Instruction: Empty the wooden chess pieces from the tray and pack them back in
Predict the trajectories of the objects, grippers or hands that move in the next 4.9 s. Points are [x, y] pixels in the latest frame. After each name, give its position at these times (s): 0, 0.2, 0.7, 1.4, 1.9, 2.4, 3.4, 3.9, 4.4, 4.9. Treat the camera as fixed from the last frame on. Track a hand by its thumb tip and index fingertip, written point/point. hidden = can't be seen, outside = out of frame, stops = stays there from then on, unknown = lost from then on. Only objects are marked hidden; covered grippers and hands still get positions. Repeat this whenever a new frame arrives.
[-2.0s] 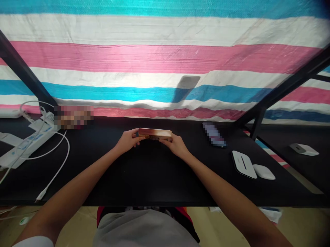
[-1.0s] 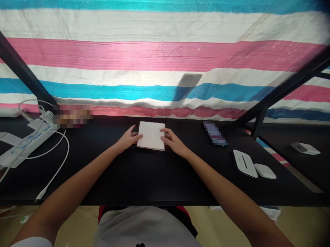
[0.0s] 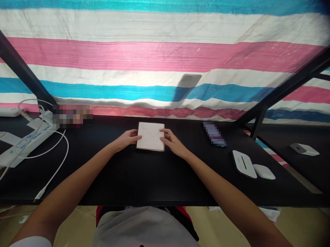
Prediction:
printed Chinese chess box lid: [151, 138] [151, 138] [151, 138] [150, 136] [147, 132] [155, 131] [154, 132] [154, 133] [154, 135] [154, 128]
left hand: [143, 136]/[143, 133] [143, 136]/[143, 132] [143, 136]/[143, 133] [143, 135]/[139, 132] [149, 141]/[143, 131] [156, 150]/[159, 138] [145, 133]/[143, 139] [144, 133]/[143, 139] [144, 135]/[145, 139] [150, 143]/[149, 133]
right hand: [160, 138]/[159, 132] [161, 138]/[159, 132] [160, 138]/[159, 132] [160, 137]/[163, 133] [155, 143]/[154, 132] [157, 142]/[157, 138] [165, 132]/[159, 132] stops

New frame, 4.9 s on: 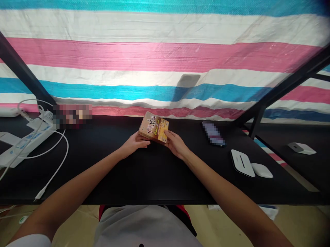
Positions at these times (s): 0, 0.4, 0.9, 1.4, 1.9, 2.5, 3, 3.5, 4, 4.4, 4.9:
printed Chinese chess box lid: [154, 128] [152, 130] [150, 135] stops
left hand: [149, 143]/[149, 133] [144, 131]/[145, 128] [140, 128]/[144, 131] [142, 131]/[144, 132] stops
right hand: [164, 131]/[161, 132] [157, 140]/[155, 139] [159, 140]/[156, 138] stops

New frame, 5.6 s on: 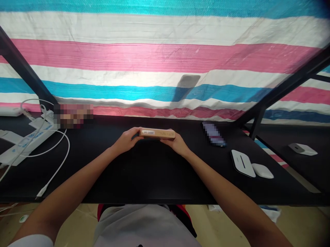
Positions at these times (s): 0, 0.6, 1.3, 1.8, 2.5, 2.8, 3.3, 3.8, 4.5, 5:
printed Chinese chess box lid: [157, 134] [157, 140] [153, 137] [152, 131] [153, 133] [153, 133] [151, 133] [152, 143] stops
left hand: [142, 137]/[145, 130] [140, 141]/[147, 139] [143, 136]/[142, 137] [138, 128]/[141, 126] [139, 129]/[140, 128] [139, 130]/[140, 126] [139, 134]/[139, 127] [144, 136]/[139, 140] [145, 136]/[137, 142] [143, 135]/[137, 142]
right hand: [161, 140]/[162, 133] [165, 132]/[161, 132] [163, 134]/[161, 131] [164, 138]/[161, 134] [163, 138]/[161, 133] [164, 137]/[161, 133] [168, 136]/[161, 130] stops

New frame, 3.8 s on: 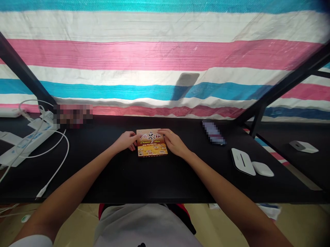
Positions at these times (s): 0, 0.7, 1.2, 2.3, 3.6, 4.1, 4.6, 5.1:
printed Chinese chess box lid: [152, 142] [151, 144] [151, 144] [151, 140] [136, 121] [132, 126] [135, 125] [145, 125]
left hand: [143, 136]/[138, 140] [144, 136]/[136, 142] [142, 135]/[136, 142] [140, 129]/[136, 139] [137, 132]/[137, 130] [130, 128]/[127, 124] [130, 130]/[127, 127] [135, 131]/[136, 129]
right hand: [165, 137]/[156, 133] [167, 138]/[156, 135] [167, 137]/[160, 131] [164, 133]/[161, 128] [163, 133]/[161, 135] stops

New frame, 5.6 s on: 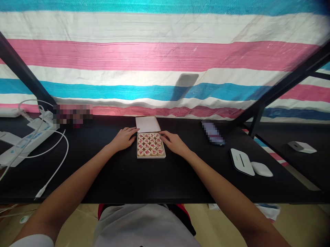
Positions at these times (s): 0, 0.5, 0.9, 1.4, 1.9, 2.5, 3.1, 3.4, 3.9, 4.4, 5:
printed Chinese chess box lid: [148, 124] [148, 125] [148, 125] [149, 125] [143, 125] [135, 123] [135, 128] [133, 128] [133, 125] [138, 123] [146, 125]
white tray of wooden chess pieces: [151, 145] [151, 145] [151, 145] [151, 145] [151, 145] [159, 141] [164, 136] [162, 137] [158, 141] [156, 143] [153, 146]
left hand: [135, 137]/[140, 129] [135, 137]/[139, 131] [135, 137]/[140, 132] [136, 137]/[140, 132] [134, 133]/[133, 133] [129, 129]/[125, 132] [127, 132]/[124, 135] [129, 131]/[123, 136] [128, 128]/[124, 131] [132, 129]/[130, 128] [138, 134]/[139, 131]
right hand: [161, 136]/[158, 135] [161, 137]/[158, 135] [161, 137]/[157, 134] [161, 137]/[157, 134] [161, 137]/[157, 135] [168, 133]/[166, 131] [174, 130]/[172, 130] [171, 130]/[169, 130] [167, 134]/[166, 134] [165, 135]/[162, 134] [162, 138]/[160, 138]

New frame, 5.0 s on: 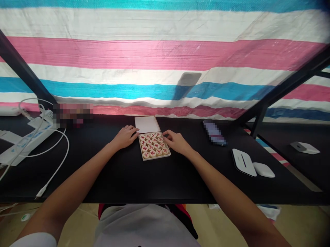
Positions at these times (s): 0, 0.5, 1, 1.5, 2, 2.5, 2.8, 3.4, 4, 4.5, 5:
round wooden chess piece: hidden hidden hidden hidden hidden [142, 134] [141, 134] [135, 130] hidden hidden hidden
left hand: [138, 133]/[140, 131] [141, 136]/[142, 130] [141, 136]/[142, 132] [142, 136]/[141, 133] [141, 136]/[142, 133] [141, 136]/[143, 132] [142, 137]/[144, 134] [137, 133]/[138, 130] [137, 134]/[140, 130] [143, 142]/[145, 137] [143, 142]/[143, 139]
right hand: [163, 138]/[161, 138] [164, 137]/[163, 137] [164, 137]/[163, 137] [164, 137]/[160, 135] [164, 137]/[161, 136] [164, 137]/[160, 136] [164, 137]/[160, 136] [164, 137]/[160, 136] [164, 137]/[160, 136] [164, 138]/[159, 136] [169, 134]/[161, 126]

